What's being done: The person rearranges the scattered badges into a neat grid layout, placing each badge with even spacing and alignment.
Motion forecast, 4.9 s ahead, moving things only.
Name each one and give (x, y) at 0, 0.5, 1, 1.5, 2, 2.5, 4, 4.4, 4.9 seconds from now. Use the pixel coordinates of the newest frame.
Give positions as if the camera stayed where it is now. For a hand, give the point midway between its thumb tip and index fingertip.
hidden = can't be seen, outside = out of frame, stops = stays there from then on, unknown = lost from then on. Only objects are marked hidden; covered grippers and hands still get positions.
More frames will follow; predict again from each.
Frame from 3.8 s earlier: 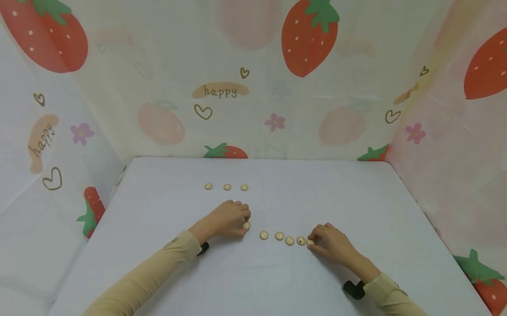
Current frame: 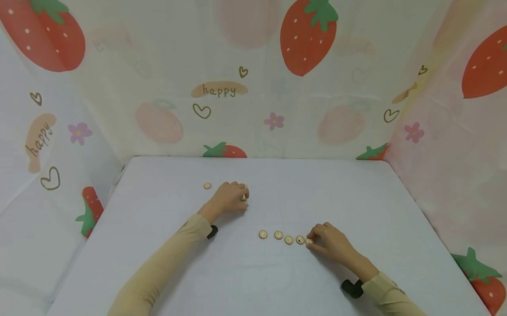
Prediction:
round gold badge: (263, 234) (263, 234) (263, 234) (263, 234) (264, 235) (261, 234) (237, 216) (230, 212) (226, 206)
left hand: (245, 199) (247, 207) (252, 217) (259, 227) (261, 231) (258, 228) (236, 212) (230, 208) (226, 201)

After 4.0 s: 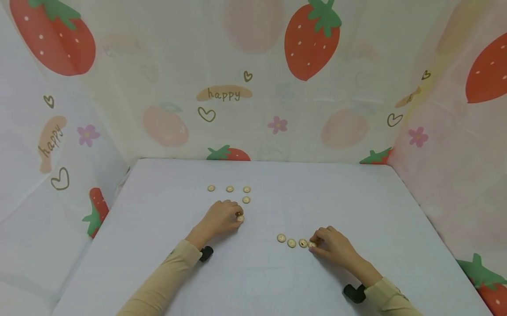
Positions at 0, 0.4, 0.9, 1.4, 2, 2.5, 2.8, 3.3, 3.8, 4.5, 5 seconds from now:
round gold badge: (240, 219) (234, 214) (230, 208) (228, 203) (228, 200) (228, 199) (228, 199) hidden hidden (228, 199) (228, 199)
left hand: (239, 214) (234, 210) (230, 204) (228, 199) (228, 196) (228, 196) (228, 195) (234, 197) (242, 201) (254, 209) (265, 217)

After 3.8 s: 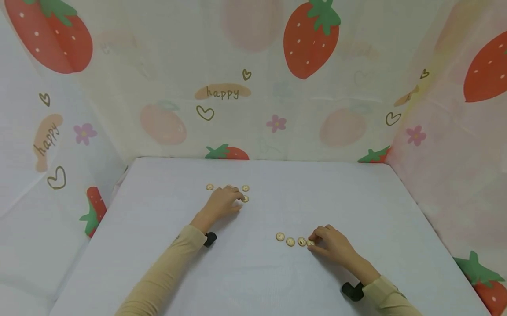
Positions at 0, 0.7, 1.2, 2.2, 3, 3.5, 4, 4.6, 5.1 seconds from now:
round gold badge: (280, 236) (280, 236) (280, 236) (280, 236) (280, 236) (278, 236) (270, 232) (257, 226) (246, 223)
left hand: (241, 200) (253, 208) (264, 216) (277, 230) (276, 231) (273, 230) (266, 228) (254, 222) (244, 219)

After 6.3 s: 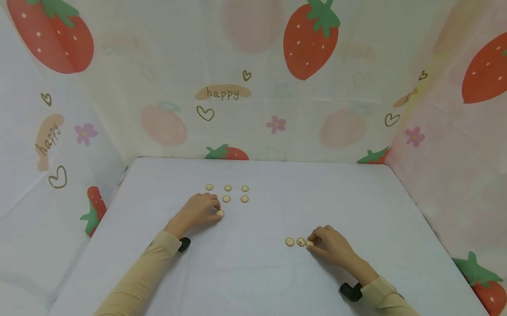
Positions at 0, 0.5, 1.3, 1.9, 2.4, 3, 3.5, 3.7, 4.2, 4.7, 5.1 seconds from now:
round gold badge: (220, 213) (212, 205) (208, 200) (208, 198) (208, 197) hidden hidden hidden (208, 198) stops
left hand: (220, 210) (214, 203) (209, 197) (209, 195) (209, 194) (215, 194) (225, 196) (230, 198) (245, 205) (261, 216) (273, 223)

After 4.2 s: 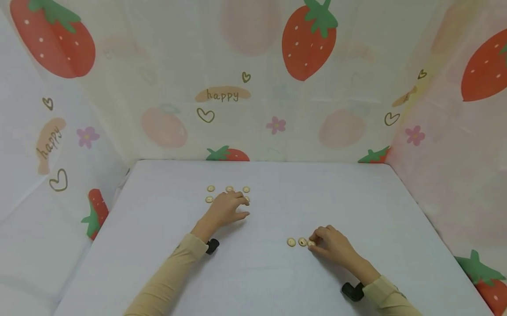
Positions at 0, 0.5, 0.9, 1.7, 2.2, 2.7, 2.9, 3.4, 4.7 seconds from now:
round gold badge: (292, 241) (292, 241) (292, 241) (292, 241) (291, 242) (291, 243) (289, 242) (283, 239) (256, 228)
left hand: (246, 206) (262, 217) (274, 224) (285, 232) (287, 235) (285, 236) (284, 236) (278, 233) (253, 223)

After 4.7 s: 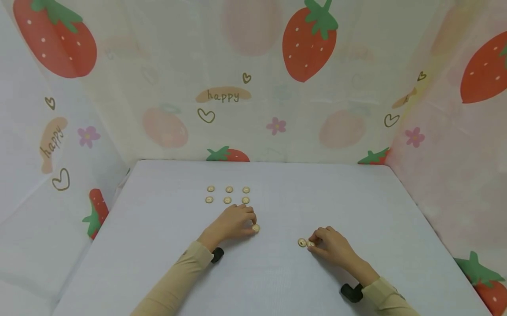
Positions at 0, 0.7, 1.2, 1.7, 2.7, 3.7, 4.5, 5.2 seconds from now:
round gold badge: (256, 228) (237, 223) (226, 219) (216, 215) (208, 211) hidden hidden (208, 210)
left hand: (252, 223) (235, 219) (224, 216) (216, 212) (209, 208) (213, 205) (235, 210) (259, 220)

